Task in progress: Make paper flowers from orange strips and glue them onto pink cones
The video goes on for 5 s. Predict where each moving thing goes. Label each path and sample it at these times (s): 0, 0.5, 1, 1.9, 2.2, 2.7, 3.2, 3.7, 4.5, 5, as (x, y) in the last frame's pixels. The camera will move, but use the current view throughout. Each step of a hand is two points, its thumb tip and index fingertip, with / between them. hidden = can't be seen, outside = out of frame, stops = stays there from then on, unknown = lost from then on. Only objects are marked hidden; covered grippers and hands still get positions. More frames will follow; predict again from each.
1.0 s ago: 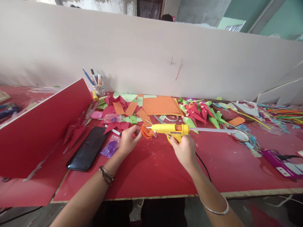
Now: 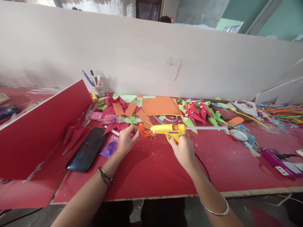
yellow hot glue gun: (170, 131) (170, 132) (205, 134) (220, 144) stops
orange paper strip petal: (144, 131) (144, 131) (143, 132) (139, 140) (137, 141) (137, 141) (139, 147) (139, 147) (140, 147) (141, 149)
orange paper strip coil: hidden hidden (151, 134) (151, 134) (151, 134) (149, 135) (150, 147) (150, 149) (148, 150) (145, 150)
left hand: (138, 130)/(138, 133) (138, 130)/(138, 134) (139, 131)/(138, 134) (132, 138)/(134, 139) (132, 138)/(134, 139) (132, 138)/(134, 138) (137, 142)/(139, 143) (136, 141)/(139, 142) (138, 143)/(140, 143) (138, 144)/(142, 143)
right hand: (172, 137)/(172, 133) (174, 138)/(173, 133) (200, 138)/(206, 134) (211, 156)/(216, 156) (162, 141)/(161, 139) (152, 133)/(152, 136) (157, 144)/(154, 146) (155, 146)/(156, 145) (152, 148)/(148, 150) (149, 148)/(147, 149)

